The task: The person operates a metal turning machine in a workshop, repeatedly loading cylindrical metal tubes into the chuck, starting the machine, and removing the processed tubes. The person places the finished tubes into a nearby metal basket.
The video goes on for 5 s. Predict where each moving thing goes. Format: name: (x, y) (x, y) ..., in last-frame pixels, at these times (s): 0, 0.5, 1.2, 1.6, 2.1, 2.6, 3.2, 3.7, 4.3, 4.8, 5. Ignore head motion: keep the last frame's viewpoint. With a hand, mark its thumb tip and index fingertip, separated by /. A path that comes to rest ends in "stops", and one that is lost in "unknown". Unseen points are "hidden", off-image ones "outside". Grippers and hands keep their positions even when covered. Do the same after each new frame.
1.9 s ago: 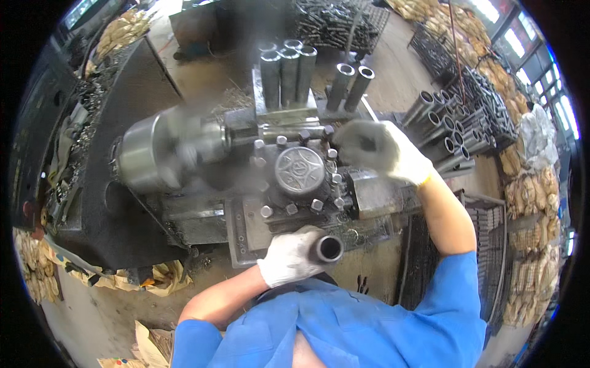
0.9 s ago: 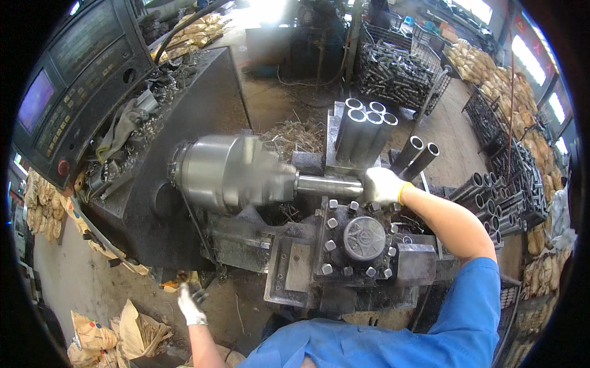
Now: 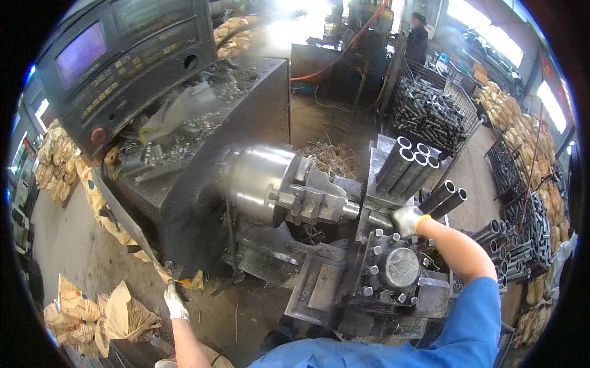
steel tube: (382, 221) (478, 242) (412, 338) outside outside hidden hidden hidden hidden hidden hidden
left hand: (167, 282)/(173, 285) (140, 135)/(123, 109) (248, 337)/(241, 333) outside outside outside outside outside unknown
right hand: (395, 231)/(390, 213) (467, 245)/(478, 237) (388, 355)/(391, 343) outside outside unknown

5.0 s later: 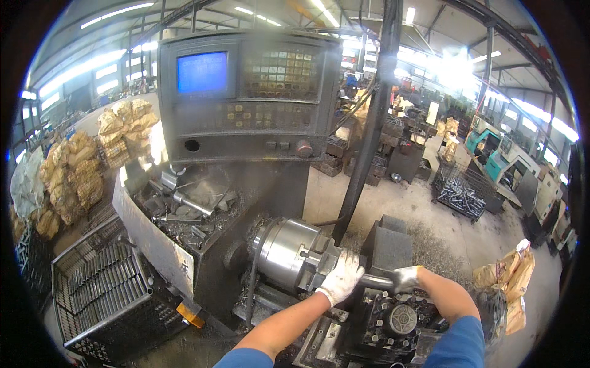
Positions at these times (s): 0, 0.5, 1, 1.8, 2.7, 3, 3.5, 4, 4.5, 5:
steel tube: (384, 367) (384, 367) (384, 367) (366, 278) (355, 276) (355, 276) (355, 276) hidden hidden hidden
steel tube: (376, 282) (457, 355) hidden hidden hidden hidden hidden hidden hidden hidden
left hand: (352, 277)/(354, 267) (324, 278)/(337, 255) (287, 249)/(299, 216) (187, 323)/(197, 325) (186, 324)/(176, 313) (252, 249)/(248, 228) (274, 188)/(265, 156) outside unknown
right hand: (391, 292)/(389, 284) outside/(439, 365) outside/(402, 364) (390, 289)/(391, 284) (459, 315)/(465, 309) outside (409, 358)/(411, 357) (295, 358)/(295, 355) (231, 360)/(233, 357) outside

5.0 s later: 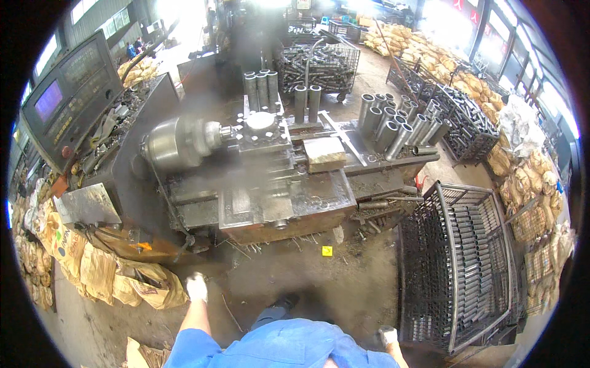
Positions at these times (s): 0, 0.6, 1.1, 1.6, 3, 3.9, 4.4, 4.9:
steel tube: hidden hidden hidden hidden (484, 263) (221, 197) (229, 178) (232, 175)
steel tube: hidden hidden hidden hidden (481, 272) (285, 206) (267, 188) (268, 187)
left hand: (194, 272)/(191, 275) (136, 247)/(142, 247) (308, 269)/(302, 260) (452, 262)/(458, 257) (447, 272)/(452, 264) (246, 219)/(237, 207) (244, 203)/(235, 184) (219, 228)/(212, 218)
right hand: (376, 335)/(376, 334) (361, 328)/(362, 328) (409, 326)/(411, 322) (433, 325)/(430, 324) (478, 282)/(481, 271) (287, 213)/(290, 206) (277, 182)/(272, 170) (245, 158)/(241, 156)

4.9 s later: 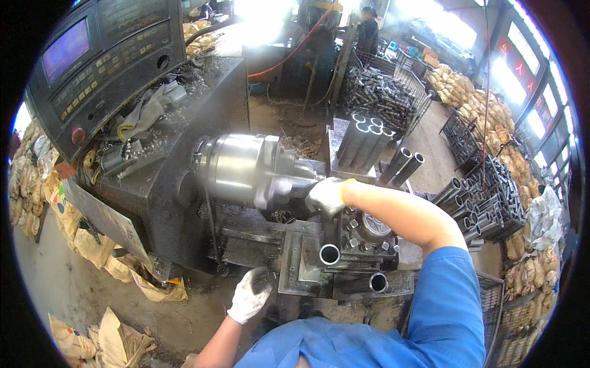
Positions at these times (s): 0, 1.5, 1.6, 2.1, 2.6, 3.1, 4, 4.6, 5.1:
steel tube: hidden (350, 192) (352, 193) hidden hidden hidden (446, 174) (302, 328) outside
steel tube: (324, 257) (324, 257) (324, 257) (299, 191) (331, 186) (321, 183) (321, 186) (321, 186) hidden
left hand: (271, 286)/(264, 270) (317, 196)/(318, 176) (313, 223)/(313, 192) (309, 185)/(300, 161) (199, 271)/(201, 270) (149, 290)/(160, 295) (114, 132)/(99, 107) (281, 345)/(270, 336) outside
right hand: (325, 214)/(319, 207) (371, 204)/(365, 194) (369, 203)/(366, 189) (333, 213)/(323, 186) (355, 200)/(357, 191) (328, 200)/(321, 179) (432, 180)/(443, 164) (299, 344)/(290, 332) outside

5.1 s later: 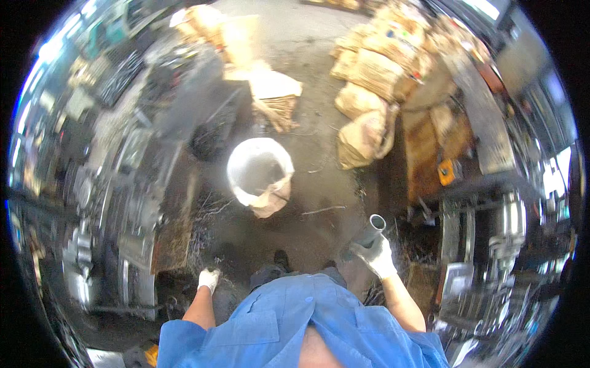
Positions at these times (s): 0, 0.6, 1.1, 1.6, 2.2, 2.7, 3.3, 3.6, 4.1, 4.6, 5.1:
steel tube: (367, 236) (146, 202) (117, 208) (117, 208) (117, 208) (117, 208) (117, 208) (117, 208) (117, 208) (117, 208) (74, 207)
steel tube: hidden (87, 226) (87, 226) (87, 226) (87, 226) (87, 226) (92, 219) (94, 219) (134, 112) hidden hidden
left hand: (216, 270)/(214, 270) (212, 362)/(222, 359) (187, 367)/outside (148, 310)/(141, 319) (89, 275)/(69, 272) (79, 267)/(67, 263) (98, 232)/(85, 226) (98, 232)/(85, 226) (92, 235)/(80, 229) (93, 238)/(76, 229) (157, 312)/(158, 312)
right hand: (350, 246)/(362, 237) (158, 220)/(152, 203) (128, 179)/(120, 182) (102, 225)/(108, 219) (97, 218)/(96, 222) (114, 193)/(111, 199) (106, 215)/(108, 209) (110, 212)/(109, 206) (153, 136)/(154, 121) (144, 180)/(138, 167) (85, 173)/(77, 172)

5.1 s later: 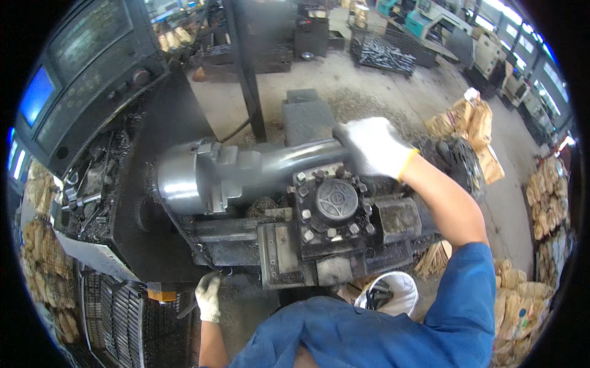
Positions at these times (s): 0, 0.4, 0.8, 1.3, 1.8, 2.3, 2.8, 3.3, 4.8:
steel tube: (300, 156) (296, 166) (265, 165) (269, 170) (269, 170) hidden hidden hidden hidden
left hand: (215, 278)/(214, 274) (162, 309)/(173, 306) (159, 305)/(168, 302) (157, 297)/(145, 296) (133, 119)/(107, 96) (345, 297)/(357, 290) (280, 281)/(280, 271) (345, 323)/(345, 316) outside
right hand: (355, 162)/(348, 141) (324, 173)/(320, 164) (278, 166)/(271, 159) (376, 159)/(376, 142) (442, 230)/(441, 224) (437, 321)/(439, 317) unknown

